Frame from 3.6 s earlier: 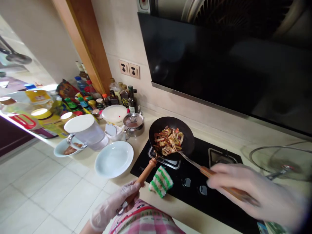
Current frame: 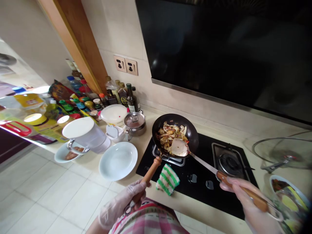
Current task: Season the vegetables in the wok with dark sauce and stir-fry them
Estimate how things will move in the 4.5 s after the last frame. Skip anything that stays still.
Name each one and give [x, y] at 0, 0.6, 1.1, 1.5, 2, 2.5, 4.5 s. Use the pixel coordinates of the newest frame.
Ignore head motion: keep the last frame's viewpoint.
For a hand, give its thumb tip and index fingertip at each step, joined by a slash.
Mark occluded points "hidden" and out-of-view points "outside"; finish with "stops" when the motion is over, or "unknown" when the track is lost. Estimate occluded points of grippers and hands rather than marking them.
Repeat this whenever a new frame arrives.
metal spatula with wooden handle: [216, 173] [216, 166] [222, 168] [229, 163] [227, 153] [221, 153] [211, 144]
right hand: [237, 185]/[233, 181] [231, 180]/[229, 174] [235, 179]/[232, 174] [246, 175]/[242, 168] [237, 165]/[233, 159] [235, 156]/[235, 156] [216, 156]/[215, 152]

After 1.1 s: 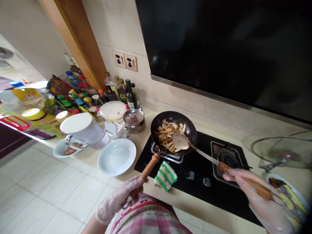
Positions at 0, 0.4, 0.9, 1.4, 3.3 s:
metal spatula with wooden handle: [219, 164] [226, 160] [225, 150] [219, 150] [209, 141]
right hand: [231, 176]/[229, 171] [242, 171]/[239, 165] [234, 161]/[230, 156] [233, 153]/[233, 153] [214, 153]/[213, 149]

